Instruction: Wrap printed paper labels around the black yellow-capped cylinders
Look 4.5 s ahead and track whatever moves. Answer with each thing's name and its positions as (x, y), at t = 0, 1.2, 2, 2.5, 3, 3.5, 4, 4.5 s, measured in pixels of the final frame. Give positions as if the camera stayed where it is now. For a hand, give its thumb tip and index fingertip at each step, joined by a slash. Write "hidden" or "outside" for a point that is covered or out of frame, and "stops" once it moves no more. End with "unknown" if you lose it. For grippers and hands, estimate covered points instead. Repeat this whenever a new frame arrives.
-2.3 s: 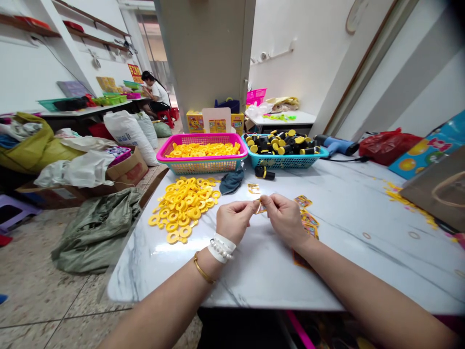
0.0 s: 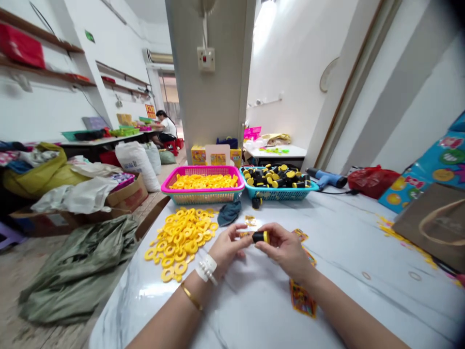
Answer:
yellow printed paper label: (246, 236) (250, 239) (258, 251) hidden hidden hidden hidden hidden
black yellow-capped cylinder: (259, 237) (255, 240) (261, 252) hidden hidden hidden hidden hidden
yellow printed paper label: (251, 221) (251, 221) (251, 221) (251, 221) (250, 222) (249, 230) (247, 238) (253, 242)
left hand: (255, 236)/(249, 229) (260, 243)/(257, 236) (255, 236)/(258, 250) (265, 246)/(260, 249) (240, 226)/(237, 233) (245, 230)/(243, 237) (241, 229)/(240, 234) (255, 242)/(253, 238)
right hand: (257, 243)/(258, 233) (262, 245)/(257, 235) (257, 261)/(253, 250) outside (250, 221)/(251, 223) (256, 234)/(252, 226) (252, 237)/(250, 233) (251, 243)/(254, 253)

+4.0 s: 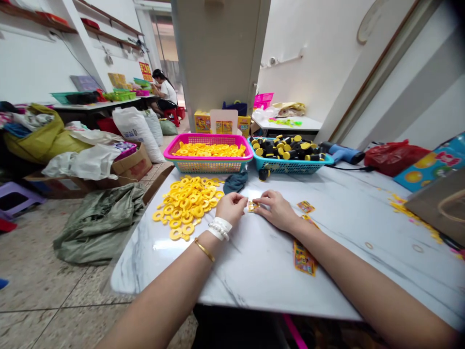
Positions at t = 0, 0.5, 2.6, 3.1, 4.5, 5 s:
yellow printed paper label: (251, 206) (258, 209) (262, 210) (264, 208) hidden (253, 217)
left hand: (246, 197)/(244, 202) (261, 209)/(258, 205) (260, 201)/(250, 210) (249, 194)/(252, 204) (262, 224)/(247, 228) (259, 225)/(251, 219)
right hand: (256, 205)/(254, 201) (257, 210)/(258, 219) unknown

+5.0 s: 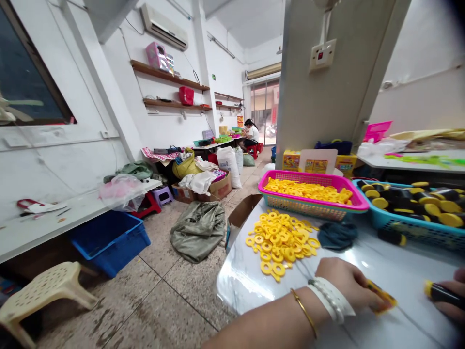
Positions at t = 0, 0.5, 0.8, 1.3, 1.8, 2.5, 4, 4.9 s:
yellow printed paper label: (381, 296) (359, 267) (375, 267) (378, 268) (383, 275) (389, 279) (406, 288) (401, 295)
black yellow-capped cylinder: hidden hidden (435, 294) (414, 278) (418, 287) (400, 283) (413, 293) (406, 301)
left hand: (398, 317)/(375, 297) (386, 276)/(377, 274) (380, 268)/(375, 266) (379, 266)/(378, 266) (380, 267)/(380, 269) (424, 294)/(400, 285) (402, 270)/(400, 289) (406, 271)/(405, 301)

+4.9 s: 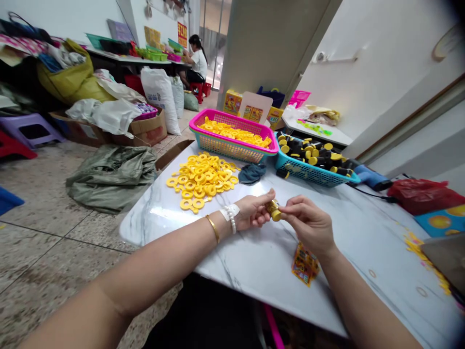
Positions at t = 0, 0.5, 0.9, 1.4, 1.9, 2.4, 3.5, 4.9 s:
yellow printed paper label: (273, 208) (273, 215) (342, 341) hidden hidden hidden hidden hidden
black yellow-capped cylinder: (275, 211) (272, 216) (350, 347) hidden hidden hidden hidden hidden
black yellow-capped cylinder: (283, 173) (283, 173) (283, 173) (283, 173) (289, 188) (290, 207) hidden hidden
yellow printed paper label: hidden hidden hidden hidden hidden (311, 253) (278, 196) (271, 199)
left hand: (281, 193)/(274, 212) (280, 198)/(271, 218) (283, 198)/(277, 211) (276, 196)/(265, 204) (276, 199)/(268, 205) (277, 204)/(270, 209) (269, 186)/(264, 192) (274, 194)/(268, 198)
right hand: (281, 214)/(280, 211) (278, 215)/(276, 217) (345, 334)/(347, 340) (299, 186)/(297, 181) (291, 191)/(288, 185) (311, 252)/(304, 241) (281, 187)/(276, 201) (285, 195)/(278, 203)

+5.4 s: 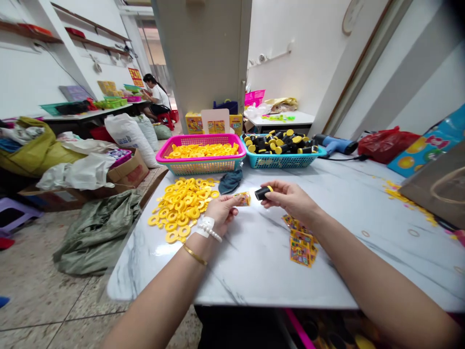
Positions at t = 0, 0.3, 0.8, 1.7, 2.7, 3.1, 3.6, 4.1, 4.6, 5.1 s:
black yellow-capped cylinder: (264, 193) (255, 194) (254, 200) (251, 200) (258, 208) (250, 199) (251, 201) (268, 218) outside hidden
yellow printed paper label: (242, 199) (243, 197) (246, 200) (247, 200) (256, 208) (248, 199) (248, 201) (265, 218) outside hidden
left hand: (245, 196)/(240, 200) (242, 194)/(242, 195) (242, 195)/(242, 197) (255, 205)/(251, 202) (253, 202)/(256, 208) (250, 199)/(249, 197) (254, 200)/(252, 200) (262, 216)/(267, 216) (274, 223)/(272, 225) (270, 221)/(268, 227)
right hand: (263, 196)/(259, 188) (258, 196)/(255, 191) (253, 200)/(255, 196) (255, 209)/(253, 197) (262, 213)/(260, 205) (260, 202)/(263, 198) (254, 208)/(256, 199) (274, 224)/(276, 216) outside/(345, 344) (302, 247)/(294, 244)

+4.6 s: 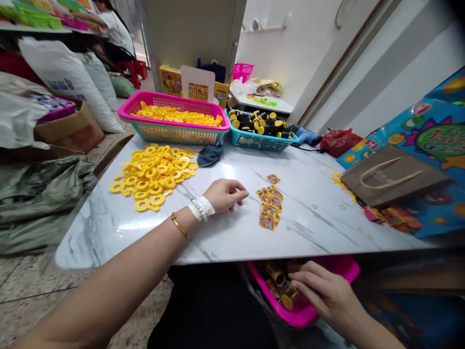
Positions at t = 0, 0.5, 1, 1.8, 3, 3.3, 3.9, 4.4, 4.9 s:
yellow printed paper label: hidden (265, 209) (242, 184) (238, 172) (230, 168) (223, 176) (230, 174) (224, 166) (222, 170)
black yellow-capped cylinder: hidden hidden hidden hidden hidden hidden (263, 124) (236, 163) (234, 167)
left hand: (250, 194)/(247, 197) (246, 193)/(243, 199) (244, 181)/(239, 190) (232, 170)/(234, 175) (231, 170)/(231, 175) (229, 169)/(226, 178) (232, 169)/(228, 174) (223, 164)/(222, 165) (221, 166)/(221, 167)
right hand: (299, 281)/(289, 279) (269, 216)/(263, 213) (251, 186)/(246, 179) (241, 165)/(242, 184) (235, 172)/(234, 182) (241, 159)/(239, 171) (257, 119)/(261, 126) (239, 162)/(236, 157) (237, 170)/(234, 163)

